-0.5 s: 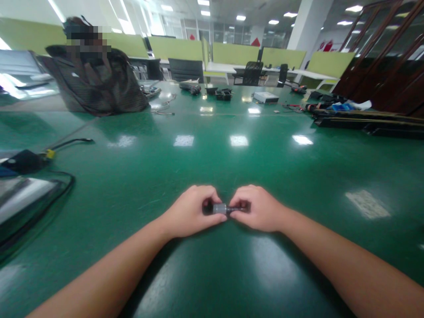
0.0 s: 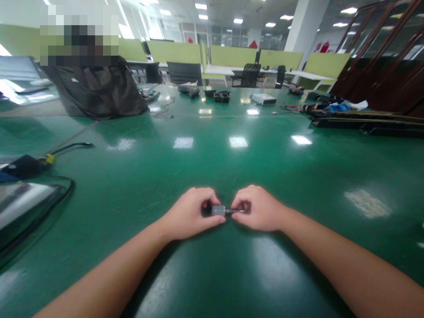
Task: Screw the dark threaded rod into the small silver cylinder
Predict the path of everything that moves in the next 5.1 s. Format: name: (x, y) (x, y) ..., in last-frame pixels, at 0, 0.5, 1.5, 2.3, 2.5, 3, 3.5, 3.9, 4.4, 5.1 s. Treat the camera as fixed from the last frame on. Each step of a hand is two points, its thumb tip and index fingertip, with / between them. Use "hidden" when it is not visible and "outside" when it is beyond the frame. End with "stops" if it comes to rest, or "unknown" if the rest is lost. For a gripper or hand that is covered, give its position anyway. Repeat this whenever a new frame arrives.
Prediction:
right hand: (235, 216)/(235, 215) (248, 214)/(247, 213) (239, 216)/(233, 211) (233, 211)/(228, 208) (232, 214)/(228, 207) (234, 213)/(229, 211) (236, 214)/(232, 212) (235, 214)/(234, 212) (244, 213)/(243, 211) (244, 212)/(243, 210)

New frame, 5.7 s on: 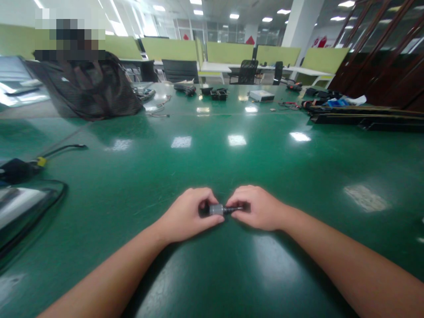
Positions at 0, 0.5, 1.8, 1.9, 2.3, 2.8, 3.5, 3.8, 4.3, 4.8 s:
right hand: (234, 215)/(228, 213) (232, 216)/(228, 213) (234, 216)/(232, 214) (235, 216)/(233, 213) (241, 214)/(241, 211) (241, 214)/(240, 212) (229, 218)/(226, 214) (232, 215)/(228, 211) (228, 216)/(225, 213) (229, 216)/(226, 214)

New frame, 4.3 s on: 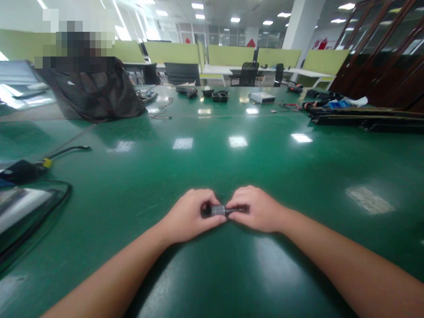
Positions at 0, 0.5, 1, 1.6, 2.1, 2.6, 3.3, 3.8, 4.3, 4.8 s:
right hand: (229, 217)/(226, 214) (230, 217)/(228, 215) (233, 217)/(229, 216) (236, 217)/(232, 217) (238, 216)/(238, 214) (243, 214)/(243, 213) (244, 213)/(244, 212) (229, 215)/(226, 212) stops

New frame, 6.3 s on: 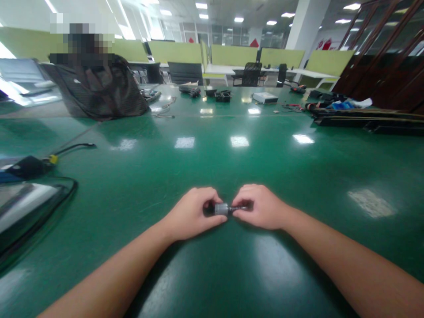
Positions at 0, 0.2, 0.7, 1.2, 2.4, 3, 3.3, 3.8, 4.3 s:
right hand: (235, 214)/(233, 212) (236, 214)/(235, 212) (242, 213)/(242, 212) (244, 212)/(246, 211) (248, 211)/(248, 210) (234, 214)/(231, 211) stops

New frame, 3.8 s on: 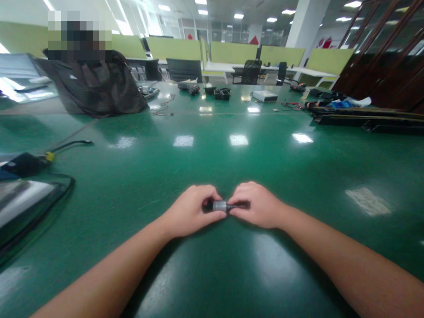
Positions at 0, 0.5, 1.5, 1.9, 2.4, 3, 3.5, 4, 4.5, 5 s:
right hand: (230, 212)/(229, 210) (232, 212)/(230, 211) (233, 213)/(232, 211) (234, 213)/(234, 211) (242, 211)/(243, 210) (251, 208)/(251, 206) (233, 217)/(228, 210) (231, 214)/(228, 210) stops

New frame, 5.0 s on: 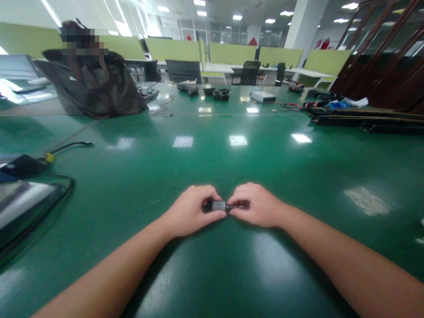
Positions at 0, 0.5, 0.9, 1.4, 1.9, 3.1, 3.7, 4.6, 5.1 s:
right hand: (231, 212)/(229, 211) (233, 212)/(230, 211) (234, 213)/(231, 211) (235, 213)/(234, 210) (240, 211)/(240, 209) (232, 213)/(228, 206) (231, 212)/(227, 210) (233, 212)/(231, 212) (235, 212)/(234, 210)

